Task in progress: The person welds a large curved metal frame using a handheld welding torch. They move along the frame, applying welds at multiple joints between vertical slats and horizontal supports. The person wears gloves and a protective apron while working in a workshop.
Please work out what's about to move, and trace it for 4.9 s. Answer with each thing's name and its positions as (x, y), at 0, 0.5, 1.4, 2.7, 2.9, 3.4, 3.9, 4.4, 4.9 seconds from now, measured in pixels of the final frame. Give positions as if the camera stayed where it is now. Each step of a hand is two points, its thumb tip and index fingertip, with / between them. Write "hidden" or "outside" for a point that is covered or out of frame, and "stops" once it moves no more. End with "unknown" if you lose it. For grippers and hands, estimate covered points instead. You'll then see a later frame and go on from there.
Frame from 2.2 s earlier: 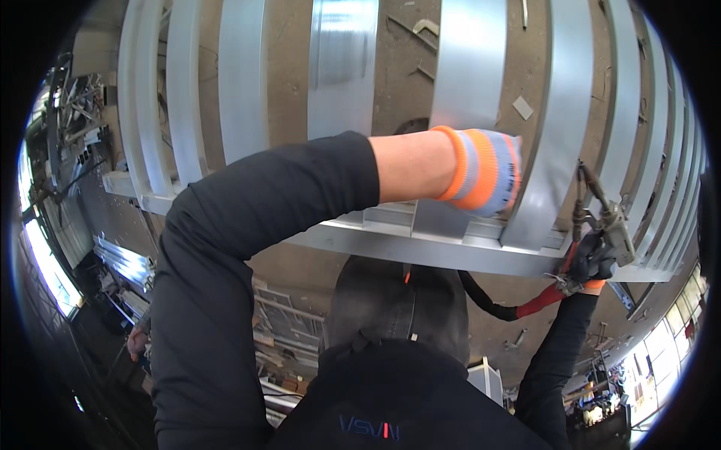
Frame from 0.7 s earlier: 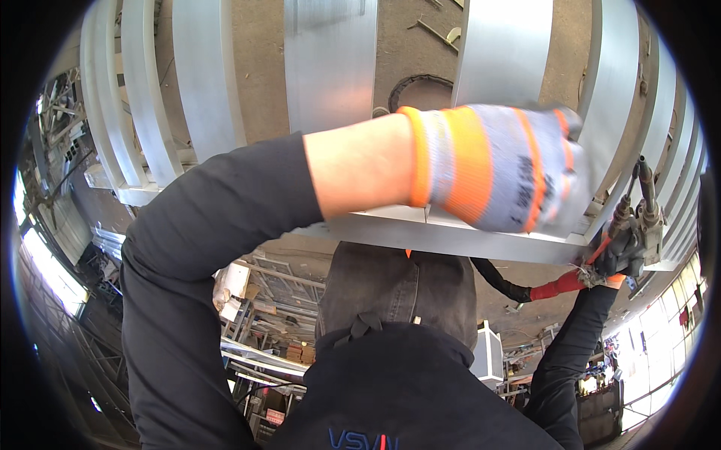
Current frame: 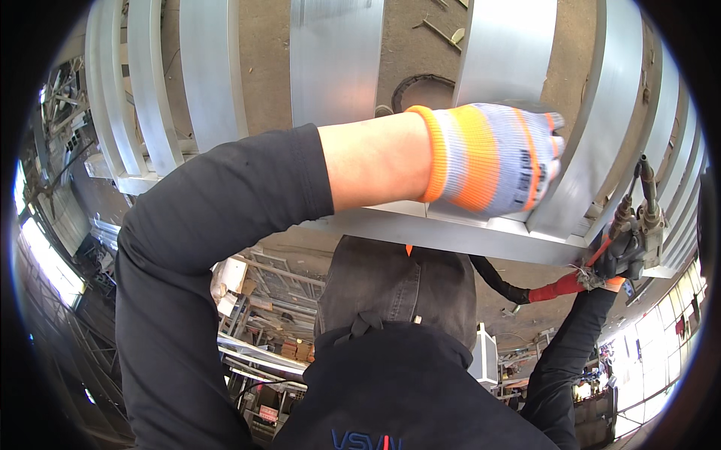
handheld welding torch: (650, 228) (652, 231) (652, 231) hidden (645, 298) (569, 237) (563, 233) stops
left hand: (513, 183)/(506, 173) (517, 187)/(514, 176) (506, 187)/(515, 164) (465, 148)/(479, 138) (472, 148)/(478, 139) (466, 144)/(493, 134) (470, 145)/(499, 132) (469, 146)/(497, 133) (465, 154)/(495, 135)
right hand: (606, 224)/(613, 205) (606, 224)/(613, 204) (604, 225)/(613, 204) (630, 338)/(639, 283) (635, 334)/(632, 271) (597, 293)/(563, 219) (592, 290)/(559, 215) (587, 292)/(556, 210) (585, 284)/(551, 208)

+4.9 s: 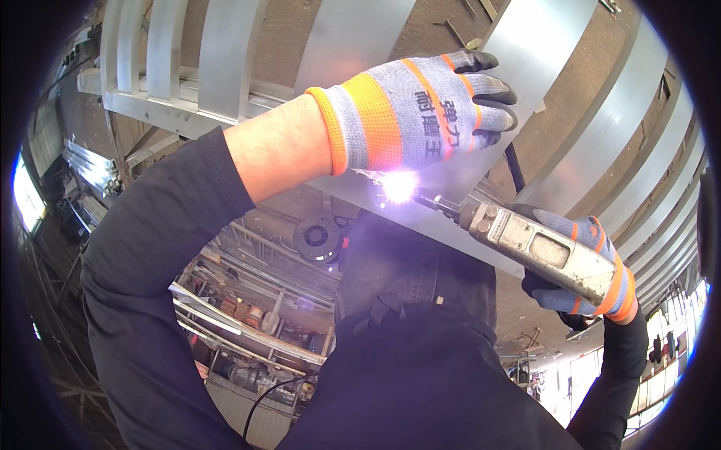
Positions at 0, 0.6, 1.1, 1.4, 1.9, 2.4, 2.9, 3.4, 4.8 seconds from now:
handheld welding torch: (522, 237) (524, 240) (530, 245) (532, 248) (537, 252) (541, 255) (544, 262) (546, 263) (588, 284)
left hand: (449, 142)/(481, 134) (454, 137)/(462, 133) (450, 139)/(448, 136) (451, 136)/(452, 133) (454, 136)/(451, 134) (490, 129)/(527, 126) (549, 114)/(543, 105) (518, 100)/(547, 88) (509, 189)/(553, 207)
right hand: (535, 290)/(516, 213) (540, 288)/(519, 217) (541, 295)/(525, 220) (544, 296)/(529, 222) (549, 299)/(533, 228) (554, 297)/(537, 233) (552, 302)/(536, 243) (555, 301)/(542, 247) (588, 319)/(590, 272)

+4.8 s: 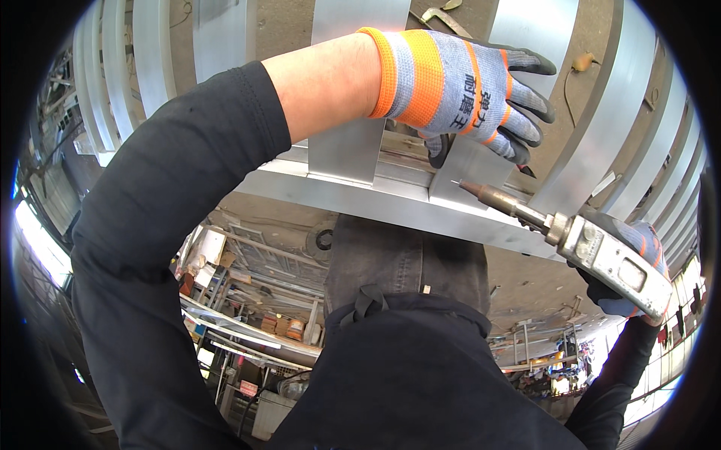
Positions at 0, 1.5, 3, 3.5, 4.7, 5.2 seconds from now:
handheld welding torch: (586, 245) (553, 238) (553, 243) (555, 244) (565, 243) (569, 245)
left hand: (456, 147)/(518, 155) (453, 137)/(519, 154) (461, 151)/(517, 161) (444, 152)/(512, 158) (480, 145)/(528, 136) (487, 125)/(549, 119)
right hand: (594, 291)/(585, 229) (572, 291)/(558, 213) (573, 284)/(552, 224) (574, 286)/(554, 226) (582, 269)/(561, 228) (584, 285)/(567, 231)

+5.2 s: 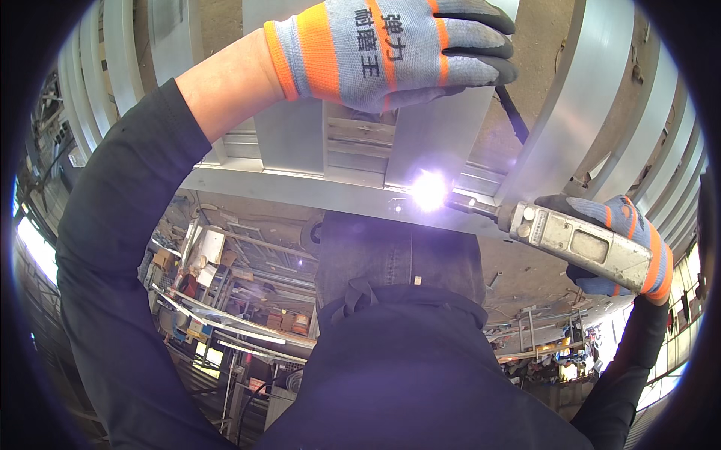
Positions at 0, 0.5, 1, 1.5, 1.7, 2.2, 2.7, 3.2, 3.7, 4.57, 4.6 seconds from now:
handheld welding torch: (554, 232) (558, 234) (562, 238) (570, 233) (550, 225) (534, 223) (537, 219) (536, 220) (537, 220) (673, 303) (679, 317)
left hand: (443, 100)/(512, 85) (441, 94)/(499, 88) (440, 95)/(496, 87) (443, 84)/(489, 72) (443, 82)/(492, 70) (439, 83)/(494, 69) (443, 83)/(499, 70) (453, 85)/(482, 68) (451, 97)/(481, 70) (502, 99)/(562, 94) (505, 117)/(570, 112)
right hand: (573, 277)/(551, 216) (569, 277)/(550, 212) (578, 279)/(563, 211) (588, 283)/(579, 211) (574, 282)/(560, 202) (558, 272)/(539, 198) (566, 274)/(541, 195) (562, 271)/(539, 201) (565, 268)/(536, 198) (643, 319)/(657, 301) (647, 329)/(660, 312)

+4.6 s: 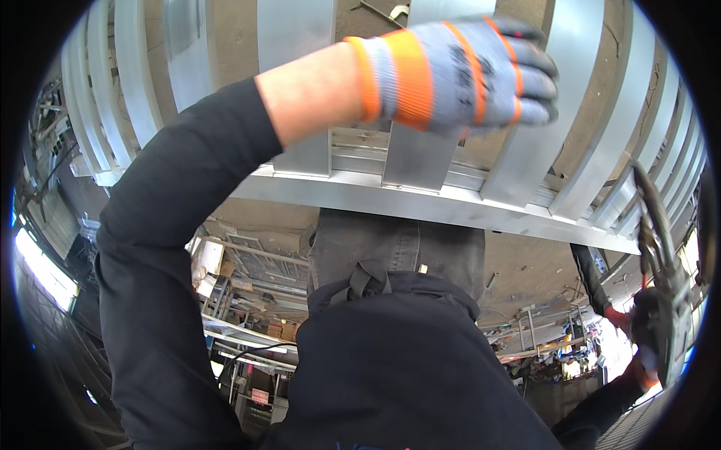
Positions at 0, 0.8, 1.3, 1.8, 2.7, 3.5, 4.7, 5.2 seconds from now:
handheld welding torch: (669, 292) (652, 271) (667, 245) (649, 216) (634, 220) (633, 221) (636, 228) (676, 348)
left hand: (479, 121)/(535, 111) (486, 155)/(533, 151) (501, 160)/(545, 155) (532, 71)/(530, 24) (542, 69)/(525, 29) (548, 174)/(548, 168) (543, 177)/(546, 172) (504, 149)/(525, 147)
right hand: (638, 307)/(650, 290) (660, 259)/(665, 249) (657, 242)/(660, 234) (626, 223)/(630, 218) (613, 234)/(616, 224) (622, 241)/(613, 227) (618, 241)/(611, 223) (628, 316)/(636, 288)

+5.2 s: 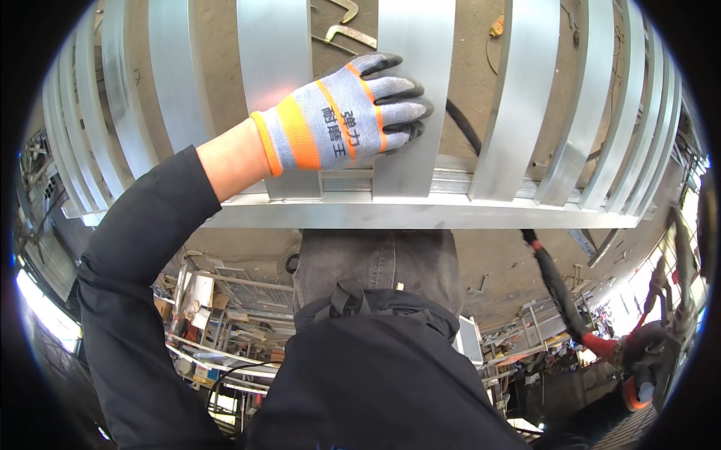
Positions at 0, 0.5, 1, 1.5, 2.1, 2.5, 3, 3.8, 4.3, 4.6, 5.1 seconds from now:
handheld welding torch: (678, 332) (520, 208) (497, 207) (496, 207) (495, 206) (496, 205) (501, 205) (512, 208) (517, 209) (519, 210) (524, 211)
left hand: (378, 140)/(402, 132) (383, 137)/(400, 133) (384, 137)/(406, 132) (383, 137)/(407, 131) (388, 134)/(406, 130) (388, 136)/(403, 132) (388, 136)/(404, 129) (401, 131)/(426, 115) (401, 138)/(422, 120) (403, 138)/(420, 123) (384, 126)/(418, 112)
right hand: (605, 305)/(612, 268) (541, 250)/(508, 189) (530, 248)/(488, 190) (529, 246)/(493, 189) (516, 229)/(483, 191) (517, 225)/(484, 191) (523, 230)/(485, 187) (536, 241)/(497, 194) (543, 239)/(504, 196) (543, 241)/(506, 196) (545, 244)/(518, 199)

